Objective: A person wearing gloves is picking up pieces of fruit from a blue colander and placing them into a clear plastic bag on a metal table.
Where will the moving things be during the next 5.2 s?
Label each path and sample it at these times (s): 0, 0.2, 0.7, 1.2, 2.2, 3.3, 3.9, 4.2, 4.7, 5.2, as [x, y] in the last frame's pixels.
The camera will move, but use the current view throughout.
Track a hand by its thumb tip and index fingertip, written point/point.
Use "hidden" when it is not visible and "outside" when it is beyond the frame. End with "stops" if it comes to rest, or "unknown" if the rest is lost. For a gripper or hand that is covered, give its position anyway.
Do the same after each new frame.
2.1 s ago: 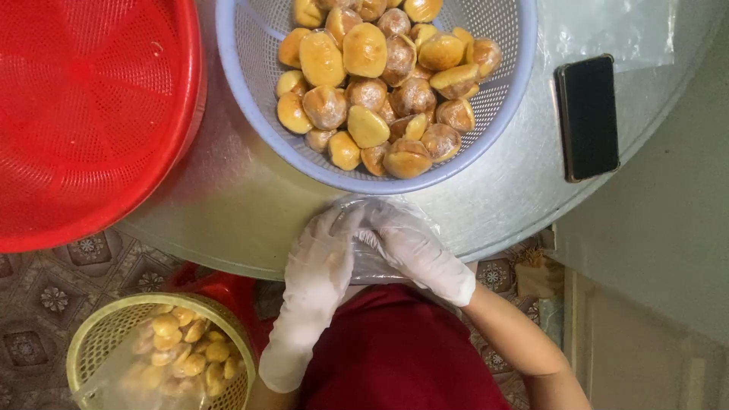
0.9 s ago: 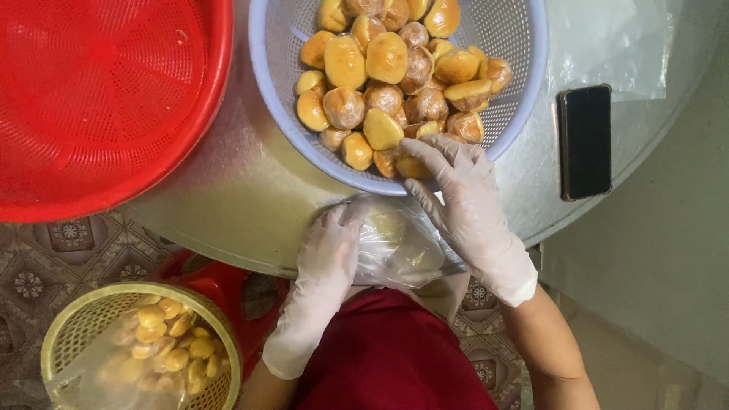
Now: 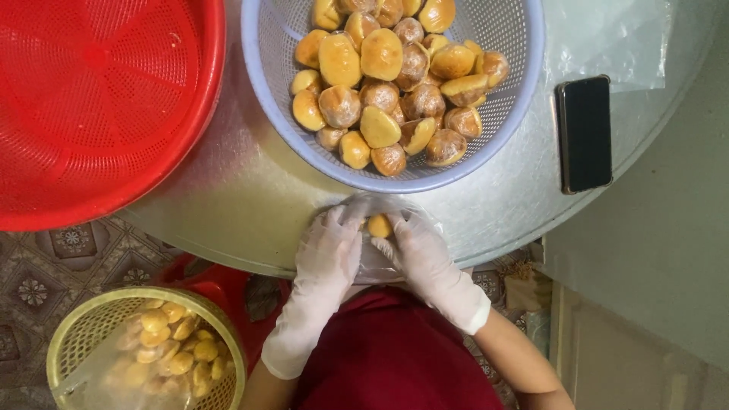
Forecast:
clear plastic bag: [382, 241] [381, 241] [383, 239] [385, 238] [402, 238] [401, 242] [395, 241] [395, 241] [401, 236] [406, 238]
yellow-brown fruit piece: [379, 225] [377, 221] [383, 218] [384, 221] [388, 214] [384, 218] [384, 211] [378, 207] [388, 213] [392, 209]
yellow-brown fruit piece: [445, 147] [445, 147] [445, 147] [445, 147] [440, 149] [422, 213] [402, 212] [405, 213] [409, 209] [416, 210]
left hand: [358, 232]/[361, 203] [360, 237]/[364, 202] [367, 230]/[380, 202] [378, 233]/[385, 206] [382, 230]/[383, 207] [386, 231]/[376, 202] [384, 222]/[389, 195] [371, 224]/[387, 197] [382, 220]/[417, 208] [387, 224]/[417, 205]
right hand: [374, 243]/[384, 214] [362, 234]/[381, 217] [377, 219]/[397, 227] [372, 216]/[382, 204] [425, 174]/[446, 135] [408, 223]/[416, 197] [408, 235]/[401, 210] [411, 229]/[404, 208] [426, 234]/[451, 224] [432, 224]/[436, 219]

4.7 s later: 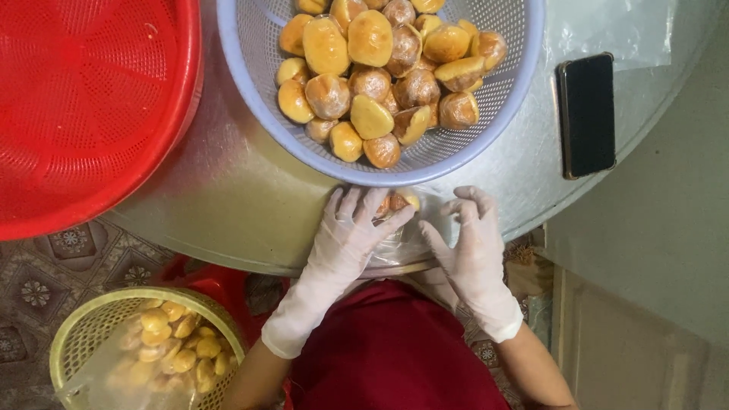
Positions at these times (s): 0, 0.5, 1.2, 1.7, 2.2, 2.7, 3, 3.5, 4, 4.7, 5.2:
clear plastic bag: [396, 230] [402, 232] [409, 233] [411, 235] [418, 232] [414, 233] [396, 228] [390, 233] [391, 231] [412, 234] [397, 227]
yellow-brown fruit piece: [413, 124] [413, 124] [413, 124] [413, 124] [413, 124] [409, 131] [422, 235] [390, 227] [387, 229] [398, 225] [398, 225]
yellow-brown fruit piece: [417, 89] [417, 89] [417, 89] [417, 89] [417, 89] [417, 89] [417, 89] [417, 89] [417, 89] [412, 90] [434, 245]
left hand: [377, 214]/[412, 202] [382, 218]/[412, 198] [393, 210]/[409, 201] [400, 203]/[406, 206] [401, 201]/[402, 205] [398, 212]/[405, 210] [386, 228]/[378, 180] [363, 234]/[389, 197] [363, 241]/[392, 201] [383, 248]/[391, 224] [420, 281]/[412, 234]
right hand: [423, 227]/[447, 216] [428, 217]/[433, 212] [439, 226]/[456, 225] [422, 241]/[421, 224] [467, 201]/[474, 181] [416, 152]/[399, 112] [411, 258]/[393, 227] [381, 239]/[387, 204] [387, 216]/[389, 194] [436, 88]/[425, 82] [433, 278]/[434, 229]

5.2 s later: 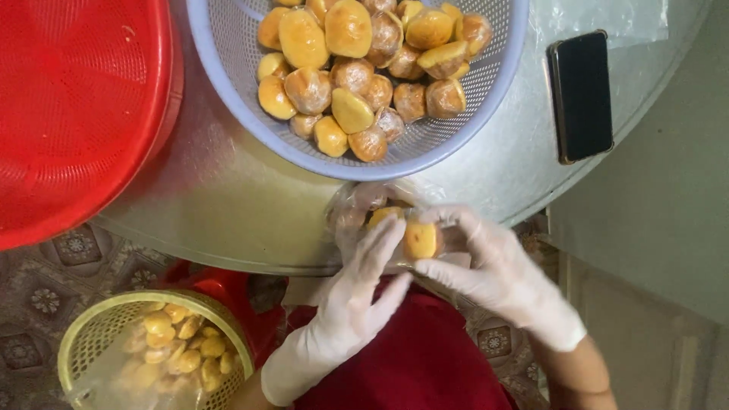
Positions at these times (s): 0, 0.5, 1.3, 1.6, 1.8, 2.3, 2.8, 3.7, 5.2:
clear plastic bag: [382, 222] [395, 224] [394, 223] [393, 222] [393, 223] stops
yellow-brown fruit piece: [445, 98] [445, 98] [445, 98] [445, 98] [445, 98] [445, 98] [435, 107] [405, 240] [395, 251]
left hand: [408, 276]/[396, 228] [417, 259]/[421, 214] [406, 231]/[419, 221] [409, 239]/[412, 229] [400, 226]/[404, 228] [394, 223]/[394, 223] [411, 299]/[405, 261] [365, 251]/[378, 247] [381, 256]/[379, 240]
right hand: [420, 273]/[420, 223] [454, 243]/[473, 216] [433, 246]/[456, 211] [433, 244]/[455, 211] [435, 247]/[456, 213] [458, 226]/[473, 198] [449, 101]/[450, 69] [389, 256]/[375, 211] [396, 247]/[406, 236]

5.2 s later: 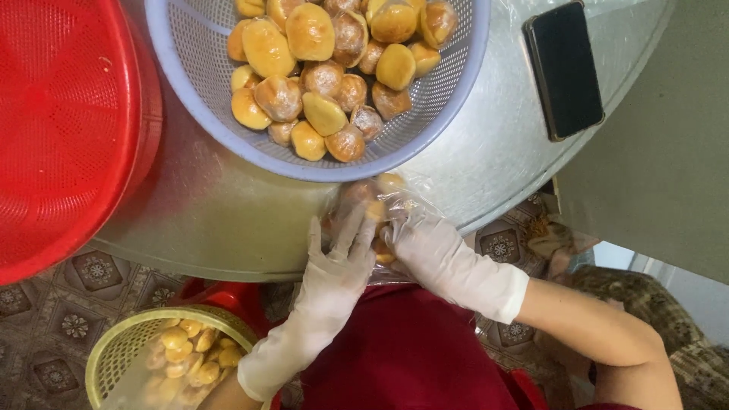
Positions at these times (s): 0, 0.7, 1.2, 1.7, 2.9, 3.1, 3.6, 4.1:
clear plastic bag: [382, 225] [384, 227] [382, 226] [380, 226] [390, 227] [400, 227] [400, 227] [385, 217]
yellow-brown fruit piece: [384, 248] [389, 248] [388, 246] [386, 247] [401, 237] stops
yellow-brown fruit piece: [395, 66] [395, 66] [395, 66] [395, 66] [395, 66] [406, 63] [413, 156] [382, 238]
left hand: [369, 255]/[365, 240] [351, 265]/[362, 249] [351, 253]/[361, 221] [348, 253]/[358, 213] [346, 255]/[379, 234] [399, 290]/[388, 263] [380, 266]/[377, 253] [353, 241]/[366, 202]
right hand: [385, 244]/[394, 233] [406, 230]/[405, 224] [396, 229]/[386, 218] [402, 220]/[386, 202] [407, 211]/[382, 187] [427, 91]/[387, 80] [397, 183]/[378, 137] [362, 252]/[363, 214]

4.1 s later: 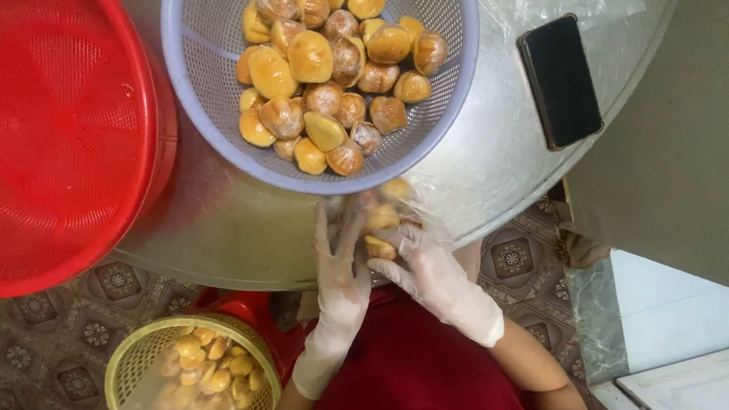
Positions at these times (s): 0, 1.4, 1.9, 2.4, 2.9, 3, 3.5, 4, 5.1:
clear plastic bag: [385, 225] [390, 227] [389, 229] [384, 229] [382, 227] [382, 227] [378, 231] [378, 231] [383, 247]
left hand: [355, 249]/[366, 211] [359, 268]/[352, 222] [358, 256]/[355, 219] [351, 235]/[353, 201] [343, 247]/[343, 204] [357, 243]/[344, 203] [356, 231]/[346, 196] [389, 273]/[399, 260] [308, 188]/[325, 163]
right hand: [362, 259]/[362, 223] [371, 256]/[374, 250] [370, 254]/[377, 251] [369, 237]/[361, 229] [357, 228]/[369, 219] [347, 225]/[362, 219] [423, 242]/[394, 210] [415, 247]/[407, 236] [493, 217]/[482, 198]

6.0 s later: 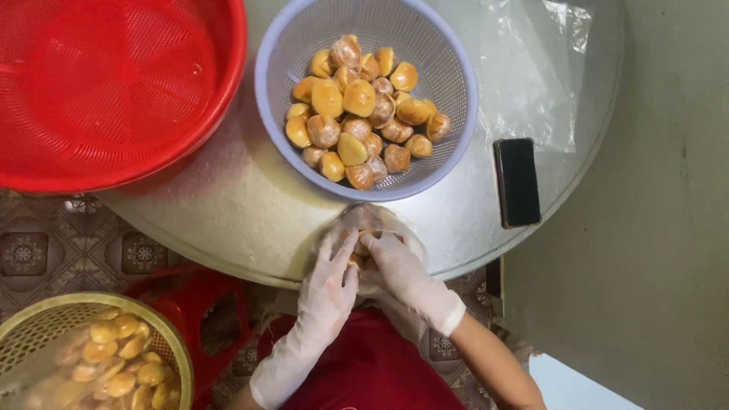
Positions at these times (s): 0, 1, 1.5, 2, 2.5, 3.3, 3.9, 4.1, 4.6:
left hand: [353, 266]/[355, 231] [354, 285]/[365, 228] [345, 283]/[357, 222] [348, 285]/[357, 224] [348, 286]/[358, 225] [357, 269]/[369, 237] [376, 98]/[381, 62] [385, 103]/[381, 75] [368, 113]/[387, 82]
right hand: [354, 269]/[362, 261] [353, 245]/[346, 240] [353, 262]/[367, 268] [338, 221]/[335, 219] [373, 229]/[362, 218] [385, 261]/[383, 231] [426, 280]/[426, 271] [411, 277]/[410, 259] [401, 272]/[405, 247]

